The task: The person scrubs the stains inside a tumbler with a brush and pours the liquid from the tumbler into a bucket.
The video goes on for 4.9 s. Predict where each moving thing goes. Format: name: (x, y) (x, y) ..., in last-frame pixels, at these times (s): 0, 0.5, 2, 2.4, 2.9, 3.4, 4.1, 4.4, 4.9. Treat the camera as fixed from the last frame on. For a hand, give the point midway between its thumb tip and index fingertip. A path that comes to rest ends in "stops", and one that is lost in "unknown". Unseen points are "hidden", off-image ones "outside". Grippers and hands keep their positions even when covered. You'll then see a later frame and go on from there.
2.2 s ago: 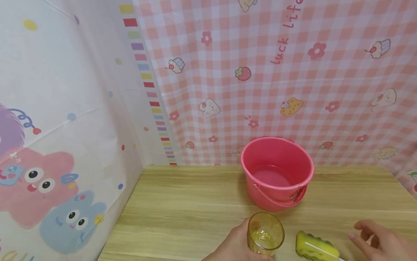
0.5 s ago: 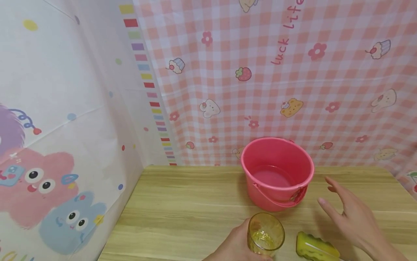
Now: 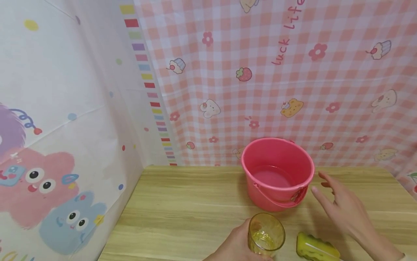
yellow transparent tumbler: (266, 236) (266, 236) (265, 236) (265, 236) (263, 235) (257, 226) (243, 214) (236, 210) (228, 207)
left hand: (268, 234) (267, 234) (268, 234) (268, 235) (266, 232) (260, 224) (248, 214) (241, 208) (232, 205)
right hand: (309, 177) (306, 168) (303, 169) stops

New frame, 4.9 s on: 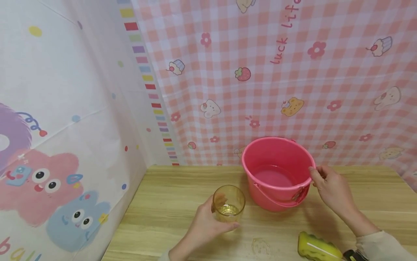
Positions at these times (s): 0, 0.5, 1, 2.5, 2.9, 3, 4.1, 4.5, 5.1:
yellow transparent tumbler: (229, 206) (223, 200) (221, 194) (223, 173) (226, 167) (226, 167) (232, 162) stops
left hand: (233, 204) (226, 200) (224, 194) (226, 174) (228, 170) (228, 169) (231, 165) (231, 163) (232, 161)

